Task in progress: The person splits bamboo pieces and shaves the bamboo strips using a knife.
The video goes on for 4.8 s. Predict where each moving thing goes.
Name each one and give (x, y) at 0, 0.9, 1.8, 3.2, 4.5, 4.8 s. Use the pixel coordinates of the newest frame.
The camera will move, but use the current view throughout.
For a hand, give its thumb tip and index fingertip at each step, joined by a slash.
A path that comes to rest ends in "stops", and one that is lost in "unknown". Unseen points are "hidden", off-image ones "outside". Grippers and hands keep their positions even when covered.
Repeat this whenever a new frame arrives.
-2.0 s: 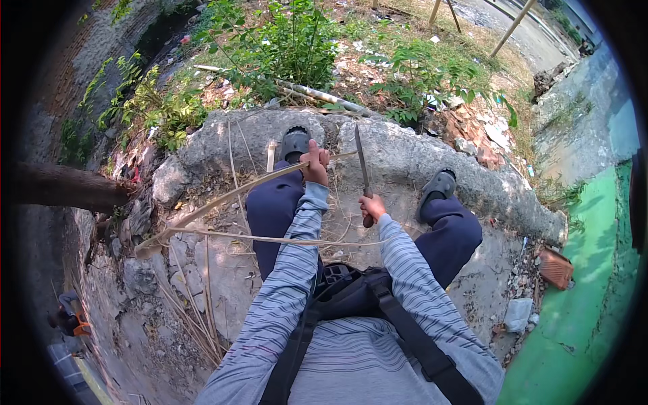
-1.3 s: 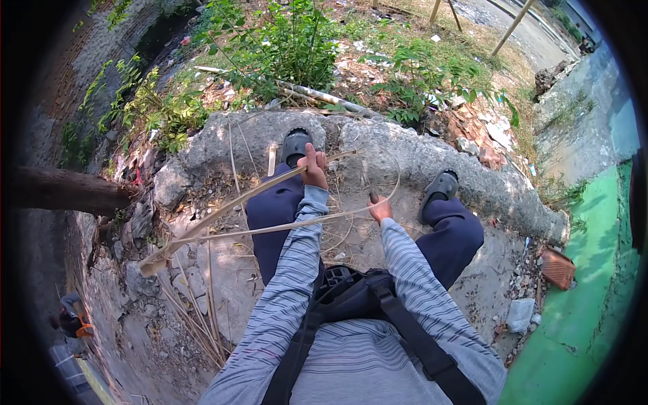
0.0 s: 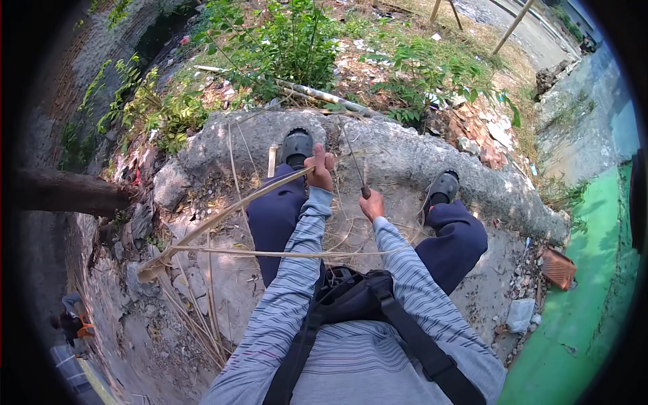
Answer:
long knife with dark handle: (358, 172) (372, 172) (378, 182) (386, 174) (412, 200) (410, 200)
long bamboo strip: (248, 198) (249, 194) (249, 188) (319, 123) (407, 167) (405, 165)
left hand: (320, 142)/(325, 169) (318, 141)/(322, 168) (323, 140)/(326, 167) (306, 99)/(325, 108) (377, 237)/(378, 245) (377, 237)/(377, 246)
right hand: (367, 196)/(370, 198) (370, 198)/(371, 200) (384, 205)/(387, 205) (368, 209)/(379, 211) (395, 188)/(389, 187) (393, 188)/(387, 188)

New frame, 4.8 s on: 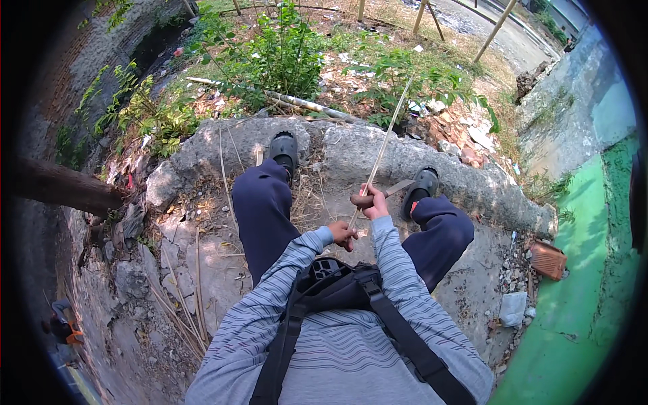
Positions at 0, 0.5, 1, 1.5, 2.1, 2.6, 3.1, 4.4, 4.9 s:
long knife with dark handle: (386, 192) (390, 187) (380, 178) (347, 182) (332, 189) stops
long bamboo strip: (379, 160) (384, 171) (372, 172) (364, 166) stops
left hand: (356, 229)/(358, 238) (352, 223)/(354, 231) (343, 206)/(345, 216) (335, 204)/(334, 211) stops
right hand: (369, 182)/(364, 183) (370, 183)/(366, 182) (361, 201)/(366, 201) (360, 215)/(363, 210) (351, 220)/(358, 217) (357, 218)/(360, 216) (354, 220)/(356, 220) stops

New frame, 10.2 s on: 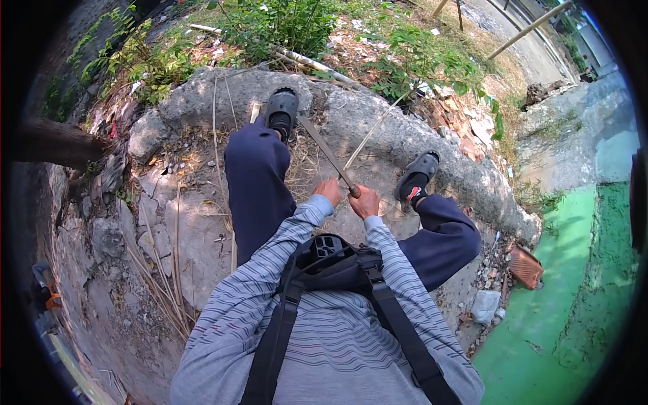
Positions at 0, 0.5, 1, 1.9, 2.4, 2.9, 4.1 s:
long knife with dark handle: (331, 159) (339, 155) (330, 159) (335, 154) (330, 155) (346, 152) (361, 150)
left hand: (337, 185)/(332, 187) (337, 186)/(333, 187) (335, 185)/(331, 186) (337, 184)/(332, 187) (334, 183)/(331, 183) (337, 191)/(333, 189) (327, 194)/(320, 197)
right hand: (351, 192)/(353, 190) (355, 189)/(359, 191) (351, 192)/(352, 191) (351, 191)/(354, 192) (348, 191)/(350, 190) (356, 187)/(358, 186) (369, 178)/(370, 176)

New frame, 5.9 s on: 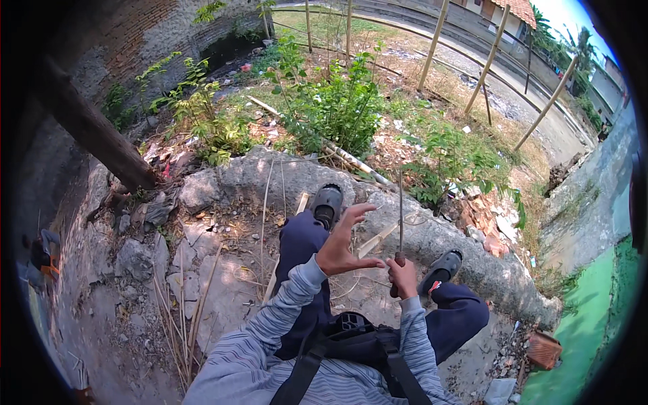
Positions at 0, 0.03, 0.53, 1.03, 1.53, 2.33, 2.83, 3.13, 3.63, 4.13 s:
long knife with dark handle: (401, 231) (400, 231) (404, 231) (394, 239) (394, 243) (401, 243) stops
long bamboo strip: (375, 242) (375, 242) (389, 193) (391, 168) (381, 174) (383, 184) (376, 183) (375, 182) (377, 183) (381, 179)
left hand: (381, 264)/(369, 201) (388, 264)/(377, 203) (405, 186)/(403, 208) (399, 165)/(397, 190) (412, 198)/(397, 178) (393, 184)/(393, 212) (386, 179)/(389, 207) stops

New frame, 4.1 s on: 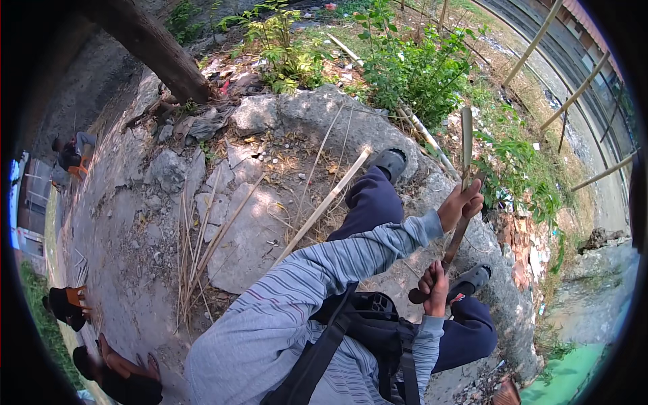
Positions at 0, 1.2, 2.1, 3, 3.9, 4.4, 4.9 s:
long bamboo strip: (466, 172) (455, 175) (456, 192) (454, 189) (474, 220) (483, 231) (471, 208)
left hand: (476, 175)/(462, 205) (474, 177)/(458, 204) (475, 188)/(455, 211) (472, 185)/(455, 212) (494, 219)/(465, 235) (504, 232)/(476, 246) (494, 215)/(470, 235)
right hand: (439, 262)/(434, 271) (428, 258)/(425, 267) (425, 254)/(421, 263) (432, 258)/(430, 265) (427, 257)/(422, 263) (435, 263)/(431, 267) (433, 261)/(428, 269)

